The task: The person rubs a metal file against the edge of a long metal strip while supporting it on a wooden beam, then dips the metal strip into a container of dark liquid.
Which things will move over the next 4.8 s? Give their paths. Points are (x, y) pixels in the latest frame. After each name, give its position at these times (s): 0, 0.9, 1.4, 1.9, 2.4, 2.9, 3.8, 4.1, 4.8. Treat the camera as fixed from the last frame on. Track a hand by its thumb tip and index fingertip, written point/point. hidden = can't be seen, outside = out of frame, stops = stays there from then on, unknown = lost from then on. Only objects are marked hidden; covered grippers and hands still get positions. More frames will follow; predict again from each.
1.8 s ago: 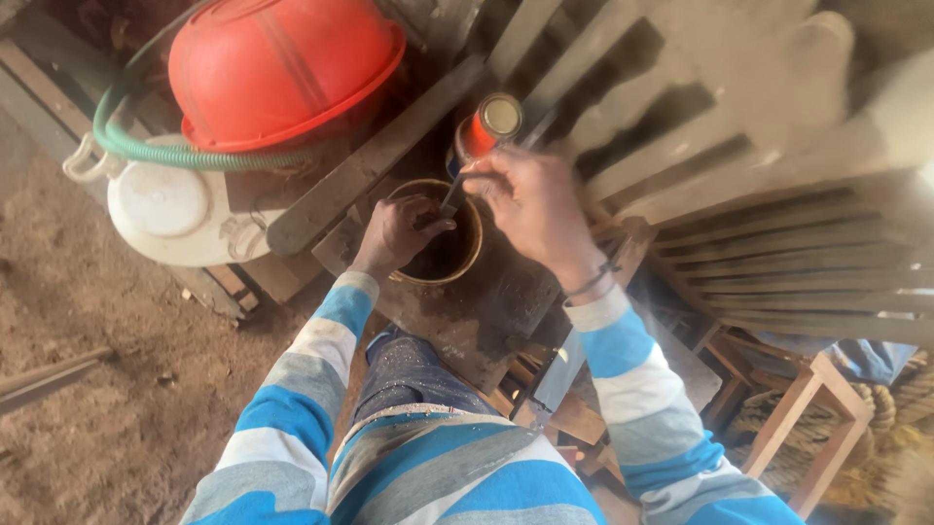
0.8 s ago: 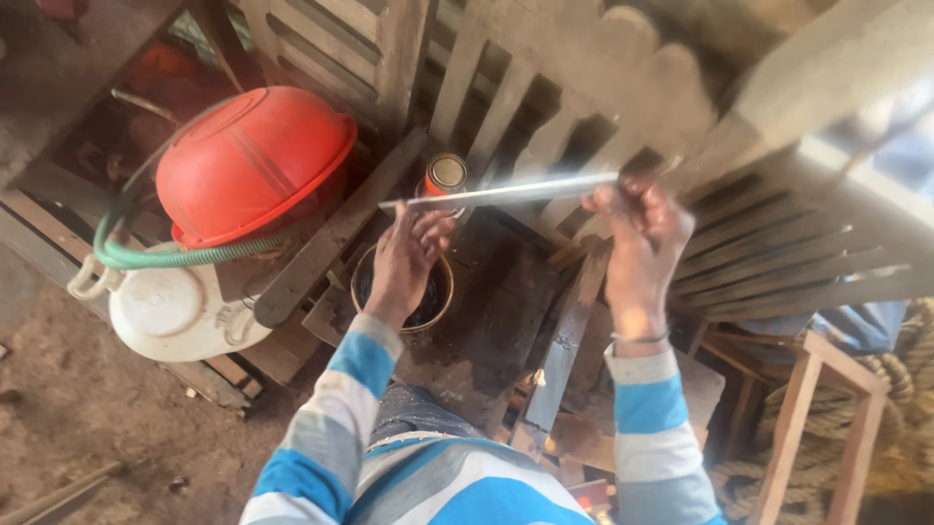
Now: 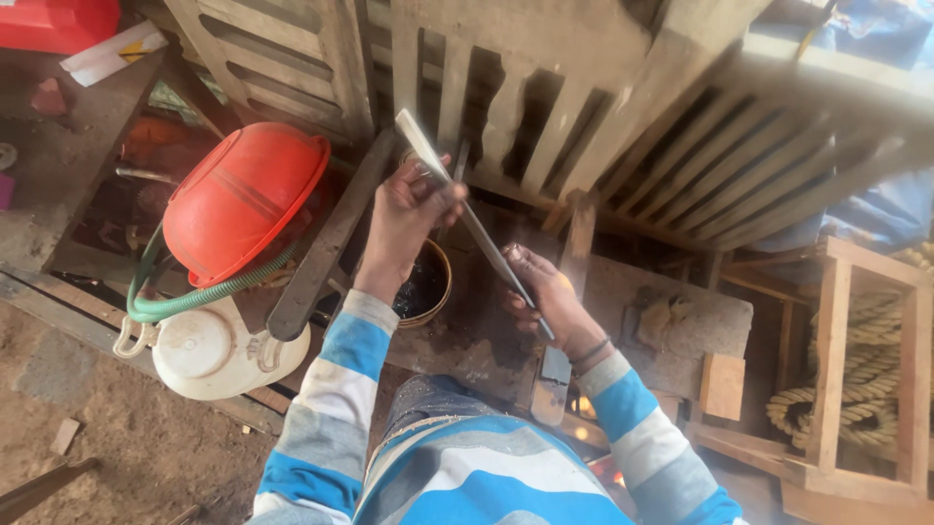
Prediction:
long flat metal strip: (476, 226) (473, 259) (465, 240) (467, 236) (472, 233) (476, 233) (494, 257) stops
left hand: (462, 187)/(449, 148) (390, 140)/(405, 143) (396, 160)/(399, 147) (412, 179)/(416, 168) (421, 182)/(427, 174) (432, 181)/(425, 170) (430, 183)/(431, 184) stops
right hand: (515, 252)/(501, 259) (513, 284)/(511, 305) (507, 296)/(518, 296) (509, 283)/(518, 250) (513, 288)/(514, 257) (503, 300)/(507, 270) (538, 288)/(505, 282) (534, 285)/(502, 279) (528, 296)/(502, 281)

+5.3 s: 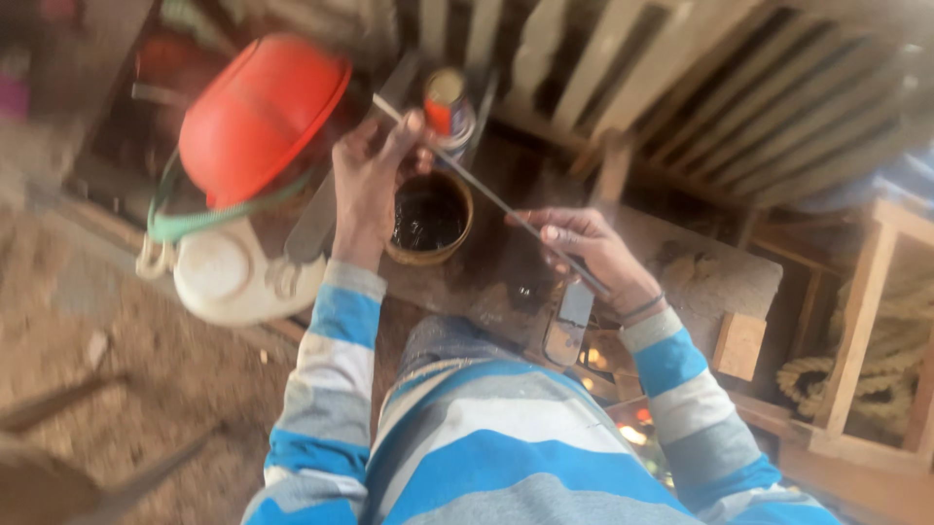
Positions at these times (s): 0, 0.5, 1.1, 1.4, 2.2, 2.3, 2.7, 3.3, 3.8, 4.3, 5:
long flat metal strip: (493, 198) (459, 194) (458, 190) (462, 192) (460, 193) (462, 194) (468, 198) (480, 192) (467, 183) (459, 179) (477, 189)
left hand: (414, 122)/(416, 123) (365, 140)/(370, 133) (362, 137)/(372, 126) (361, 137)/(371, 124) (358, 134)/(370, 136) (358, 133)/(372, 137) (337, 124)/(364, 140) (365, 133)/(378, 132) (411, 145)/(417, 141) (387, 141)/(405, 140) (413, 135)/(427, 145)
right hand: (543, 233)/(518, 218) (518, 225)/(492, 206) (520, 217)/(489, 206) (520, 216)/(489, 208) (518, 216)/(488, 209) (519, 216)/(489, 207) (523, 221)/(492, 211) (532, 216)/(500, 204) (520, 215)/(491, 199) (520, 200)/(486, 198) (527, 223)/(502, 201)

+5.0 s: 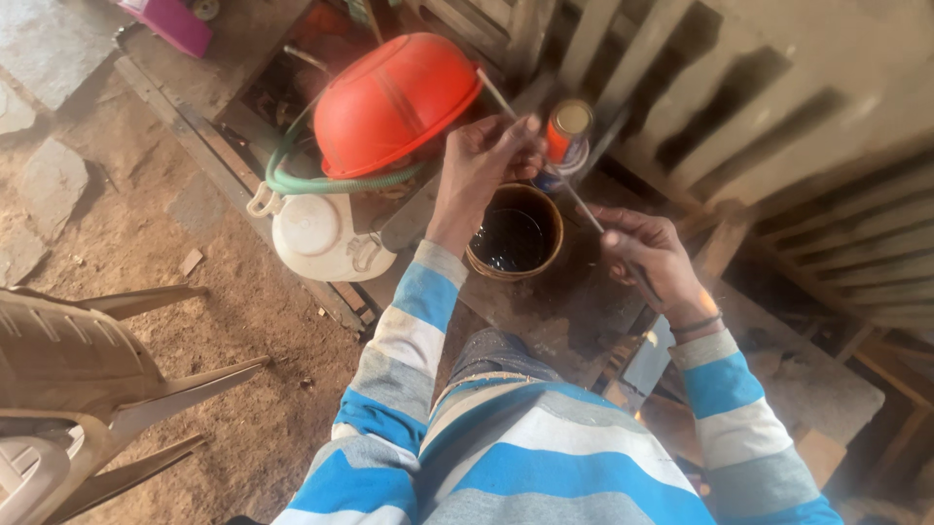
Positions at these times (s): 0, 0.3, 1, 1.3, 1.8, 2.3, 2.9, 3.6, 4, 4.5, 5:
long flat metal strip: (569, 190) (608, 230) (680, 352) (657, 352) (656, 356) (654, 355) (660, 362) (625, 440) (655, 268) (653, 285) (646, 351)
left hand: (529, 118)/(536, 132) (592, 165)/(593, 165) (494, 213)/(487, 211) (637, 298)/(637, 298) (659, 302)/(660, 302) (660, 298)/(657, 306) (668, 309)/(669, 316) (642, 364)/(644, 368) (676, 205)/(680, 207) (661, 227)/(666, 229) (635, 279)/(646, 290)
right hand: (606, 238)/(587, 210) (630, 277)/(631, 267) (675, 400)/(681, 389) (651, 404)/(660, 394) (652, 405)/(672, 370) (648, 406)/(670, 369) (640, 434)/(668, 391) (600, 507)/(635, 450) (641, 326)/(659, 288) (635, 348)/(658, 301) (634, 423)/(657, 369)

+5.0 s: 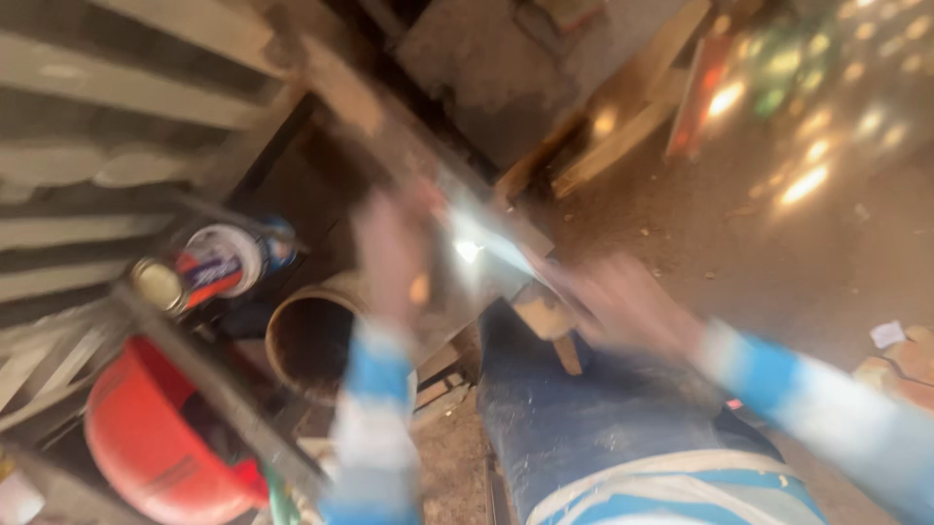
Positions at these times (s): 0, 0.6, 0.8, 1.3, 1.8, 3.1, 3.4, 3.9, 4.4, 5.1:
long flat metal strip: (506, 251) (531, 272) (423, 177) (476, 208) (616, 325) (606, 324) (480, 166) (573, 223) (607, 291) (599, 296)
left hand: (419, 220)/(442, 211) (445, 232)/(456, 251) (365, 146)/(375, 133) (400, 178)/(421, 173) (525, 268)/(532, 265) (513, 249)/(526, 255) (403, 129)/(422, 115) (485, 173)/(503, 182) (517, 209)/(525, 219) (512, 218)/(517, 216)
right hand: (578, 305)/(536, 251) (603, 326)/(555, 272) (502, 230)/(451, 187) (554, 271)/(511, 224) (660, 378)/(615, 319) (662, 368)/(619, 309) (551, 217)/(507, 161) (645, 290)/(601, 232) (662, 336)/(616, 269) (650, 342)/(608, 283)

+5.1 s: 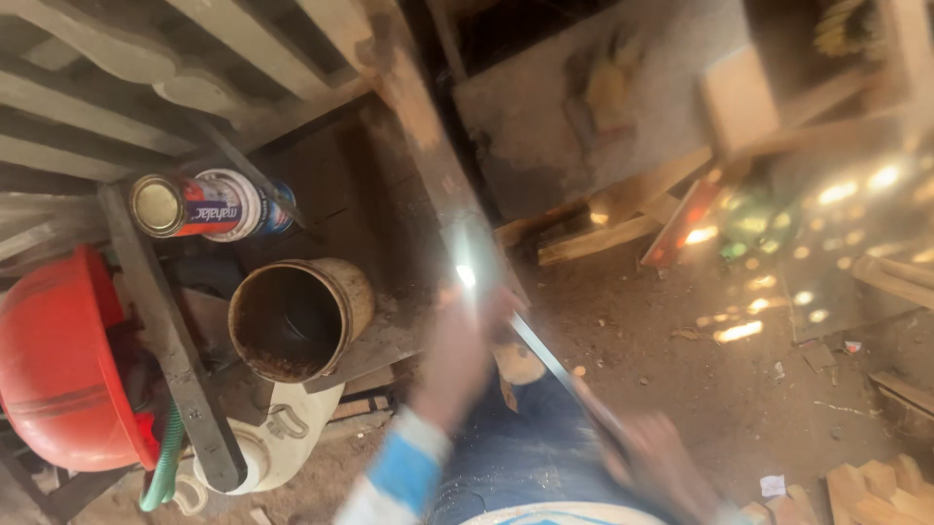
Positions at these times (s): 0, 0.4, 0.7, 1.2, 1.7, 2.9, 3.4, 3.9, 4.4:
long flat metal strip: (559, 373) (456, 185) (562, 384) (456, 146) (556, 278) (526, 312) (524, 303) (492, 221) (516, 297)
left hand: (492, 286)/(495, 284) (412, 139)/(425, 127) (497, 302)/(502, 300) (413, 109)/(397, 68) (553, 272)/(562, 260) (470, 279)/(480, 264) (469, 269)/(485, 259) (434, 181)/(444, 182) (449, 261)/(462, 257)
right hand: (594, 420)/(567, 361) (495, 239)/(478, 195) (596, 436)/(572, 373) (485, 219)/(480, 165) (582, 333)/(614, 268) (570, 382)/(561, 346) (579, 385)/(568, 349) (537, 276)/(530, 252) (564, 361)/(552, 339)

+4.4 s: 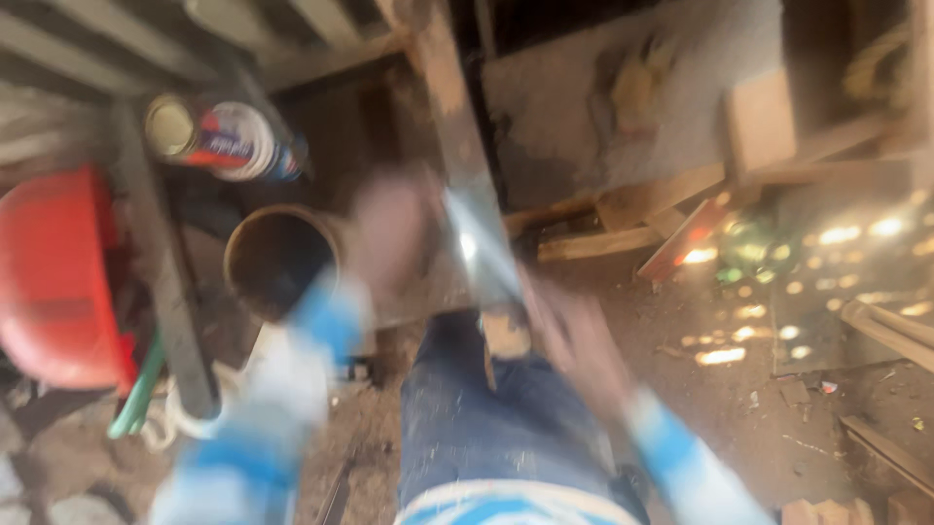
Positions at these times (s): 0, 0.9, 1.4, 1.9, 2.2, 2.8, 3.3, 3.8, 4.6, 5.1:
long flat metal strip: (489, 251) (452, 197) (449, 200) (521, 317) (460, 192) (463, 185) (500, 230) (508, 252) (544, 338) (517, 235)
left hand: (420, 212)/(434, 208) (386, 161)/(401, 165) (378, 163)/(403, 164) (451, 265)/(465, 259) (399, 155)/(416, 157) (400, 137)/(416, 142) (434, 202)/(448, 196) (473, 218)/(435, 161) (547, 328)/(488, 242) (525, 246)/(461, 155)
right hand: (536, 315)/(525, 296) (502, 263)/(493, 233) (500, 259)/(491, 233) (570, 375)/(555, 341) (512, 259)/(505, 237) (504, 239)/(498, 212) (548, 293)/(537, 261) (574, 300)/(549, 307) (579, 393)/(561, 359) (562, 318)/(547, 284)

